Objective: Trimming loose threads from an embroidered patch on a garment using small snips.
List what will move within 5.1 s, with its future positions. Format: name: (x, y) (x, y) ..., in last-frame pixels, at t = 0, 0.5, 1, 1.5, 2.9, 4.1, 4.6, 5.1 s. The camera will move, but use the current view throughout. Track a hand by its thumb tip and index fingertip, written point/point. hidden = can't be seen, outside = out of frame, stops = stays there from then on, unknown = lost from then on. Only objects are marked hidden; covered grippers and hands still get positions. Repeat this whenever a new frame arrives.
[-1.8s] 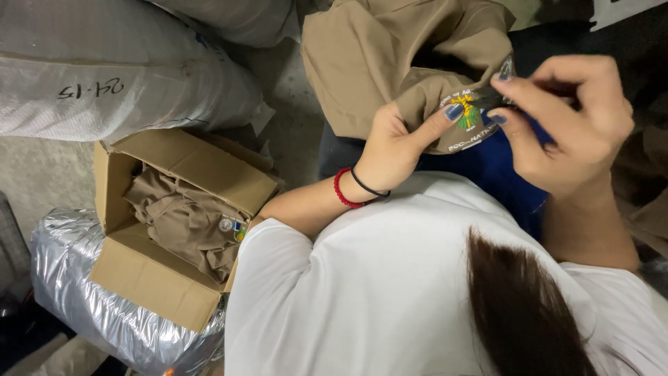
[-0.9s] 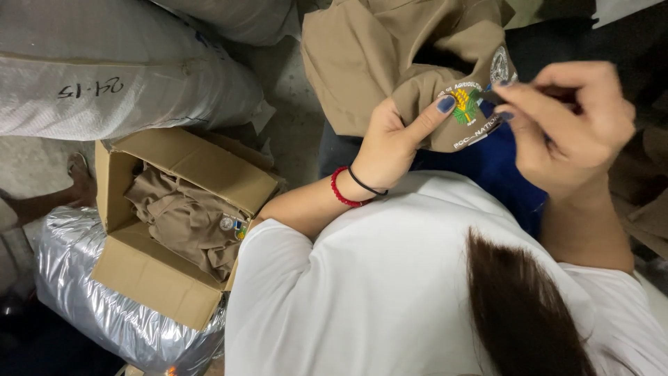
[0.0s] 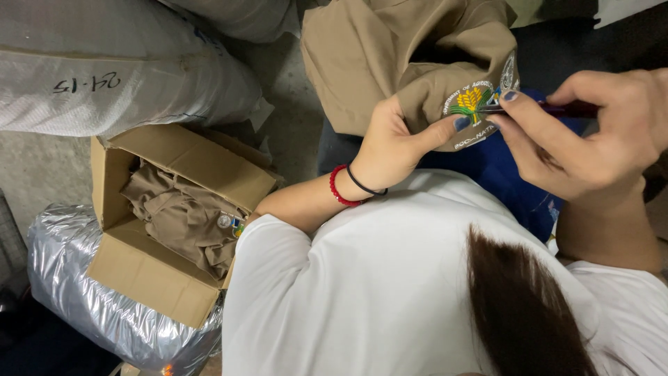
small dark red thread snips: (543, 110) (539, 104) (532, 98) (534, 104) (529, 103) (536, 97) (523, 102) (523, 101)
left hand: (460, 117)/(464, 88) (452, 122)/(444, 119) (455, 118)/(454, 89) (453, 118)/(450, 98) (447, 117)/(447, 81) (437, 102)/(449, 74) (452, 107)/(453, 85) (453, 105)/(459, 85)
right hand: (497, 108)/(506, 95) (485, 103)/(496, 96) (488, 114)/(506, 95) (485, 113)/(509, 88) (482, 105)/(498, 98) (472, 139)/(495, 86) (498, 93)/(504, 71) (496, 95)/(506, 70)

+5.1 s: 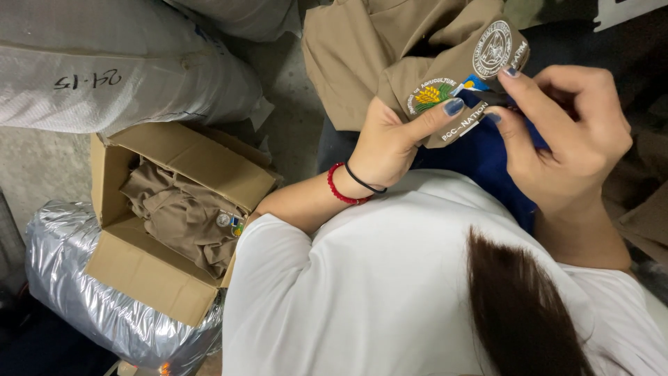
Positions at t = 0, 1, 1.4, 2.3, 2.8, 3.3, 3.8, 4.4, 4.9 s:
small dark red thread snips: (525, 102) (554, 84) (529, 95) (531, 107) (531, 99) (502, 148) (501, 196) (517, 104) (526, 103)
left hand: (455, 106)/(461, 85) (449, 108)/(456, 89) (447, 106)/(453, 89) (446, 106)/(456, 94) (449, 108)/(459, 96) (456, 119)/(461, 99) (451, 102)/(451, 101) (447, 96)/(458, 85) (448, 101)/(459, 86)
right hand: (497, 96)/(508, 71) (516, 72)/(500, 74) (509, 87)/(488, 84) (501, 96)/(506, 76) (504, 103)/(518, 59) (498, 92)/(497, 93) (477, 174)/(464, 190) (495, 103)/(496, 72) (505, 93)/(510, 71)

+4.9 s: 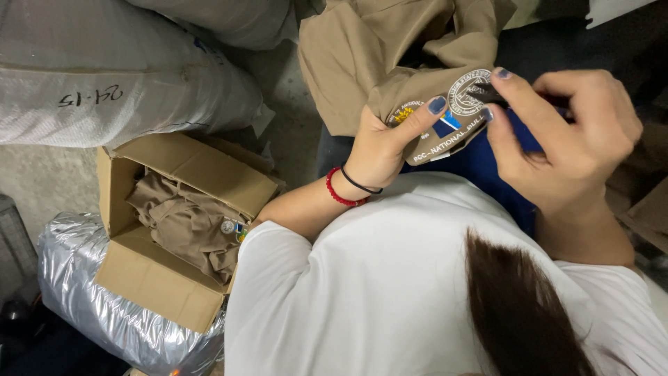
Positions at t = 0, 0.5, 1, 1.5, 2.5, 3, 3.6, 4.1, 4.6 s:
small dark red thread snips: (517, 102) (528, 99) (522, 102) (530, 94) (530, 100) (533, 96) (536, 95) (539, 96) (519, 98)
left hand: (439, 104)/(449, 88) (437, 103)/(446, 94) (437, 107)/(442, 105) (437, 106)/(448, 90) (437, 105)/(447, 91) (430, 100)/(435, 97) (432, 101)/(442, 90) (434, 100)/(444, 93) (444, 106)/(438, 101)
right hand: (496, 93)/(499, 72) (508, 98)/(521, 73) (496, 104)/(515, 78) (512, 93)/(530, 71) (503, 89)/(510, 87) (510, 90)/(531, 76) (515, 88)/(534, 73) (515, 91)/(535, 73) (491, 97)/(504, 72)

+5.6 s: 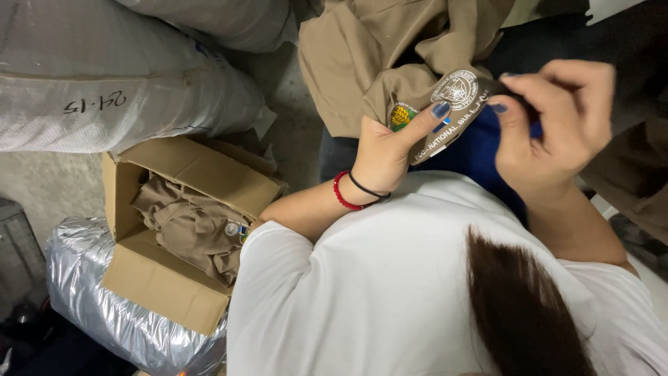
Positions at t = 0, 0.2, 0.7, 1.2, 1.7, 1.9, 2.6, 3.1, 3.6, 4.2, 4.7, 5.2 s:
small dark red thread snips: (522, 96) (518, 98) (531, 96) (530, 97) (531, 97) (532, 97) (521, 92) (520, 98) (528, 99) (526, 102) (528, 105) (536, 99)
left hand: (440, 106)/(427, 111) (442, 106)/(432, 104) (442, 106)/(429, 108) (445, 111)/(434, 105) (441, 109)/(434, 107) (443, 111)/(437, 105) (445, 108)/(433, 105) (444, 109)/(438, 101) (438, 107)/(430, 104) (439, 109)/(428, 108) (436, 111)/(431, 103) (437, 112)/(425, 108)
right hand: (504, 100)/(511, 75) (496, 96)/(515, 71) (504, 96)/(524, 72) (500, 98)/(523, 72) (504, 95)/(527, 69) (503, 94)/(526, 71) (496, 95)/(513, 66) (504, 93)/(513, 76) (504, 96)/(529, 77) (479, 113)/(507, 81) (490, 112)/(517, 84) (489, 115)/(508, 93)

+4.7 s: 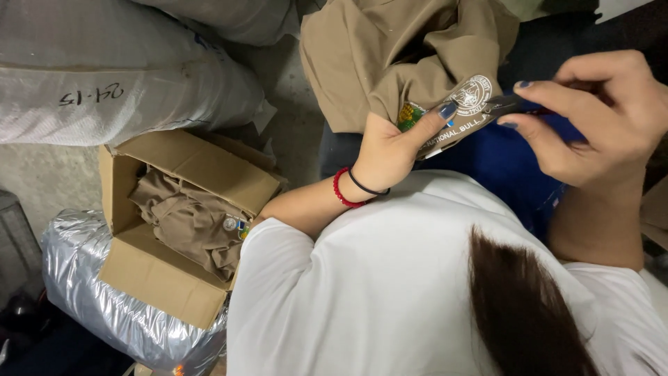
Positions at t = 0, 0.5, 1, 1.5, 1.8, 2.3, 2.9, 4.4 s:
small dark red thread snips: (538, 102) (546, 97) (537, 108) (534, 108) (534, 109) (529, 108) stops
left hand: (443, 107)/(438, 99) (444, 108)/(432, 104) (449, 106)/(441, 88) (449, 107)/(440, 80) (451, 109)/(443, 81) (455, 111)/(441, 79) (461, 116)/(435, 81) (455, 112)/(434, 80)
right hand: (498, 109)/(527, 81) (497, 112)/(517, 90) (497, 105)/(522, 88) (497, 107)/(519, 87) (498, 106)/(520, 88) (489, 104)/(511, 88) (491, 104)/(515, 87) (495, 114)/(507, 93)

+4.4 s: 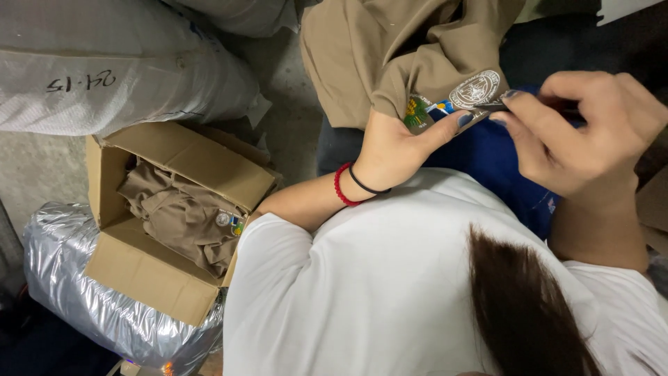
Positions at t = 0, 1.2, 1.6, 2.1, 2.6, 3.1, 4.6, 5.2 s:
tan embroidered garment: (405, 63) (403, 63) (402, 64) (404, 64) (405, 64) (411, 41) (433, 13) (440, 24)
small dark red thread snips: (530, 106) (517, 109) (516, 108) (522, 113) (517, 108) (567, 60) (595, 89) (580, 76)
left hand: (461, 110)/(441, 77) (461, 112)/(443, 82) (465, 114)/(451, 77) (467, 117)/(457, 84) (466, 117)/(451, 78) (495, 72)/(497, 40) (493, 52)/(511, 21) (482, 65)/(492, 42)
right hand: (501, 112)/(513, 92) (491, 109)/(504, 92) (484, 110)/(502, 93) (491, 119)/(508, 95) (490, 112)/(506, 97) (527, 45)/(529, 63) (544, 35)/(567, 9) (574, 28)/(563, 27)

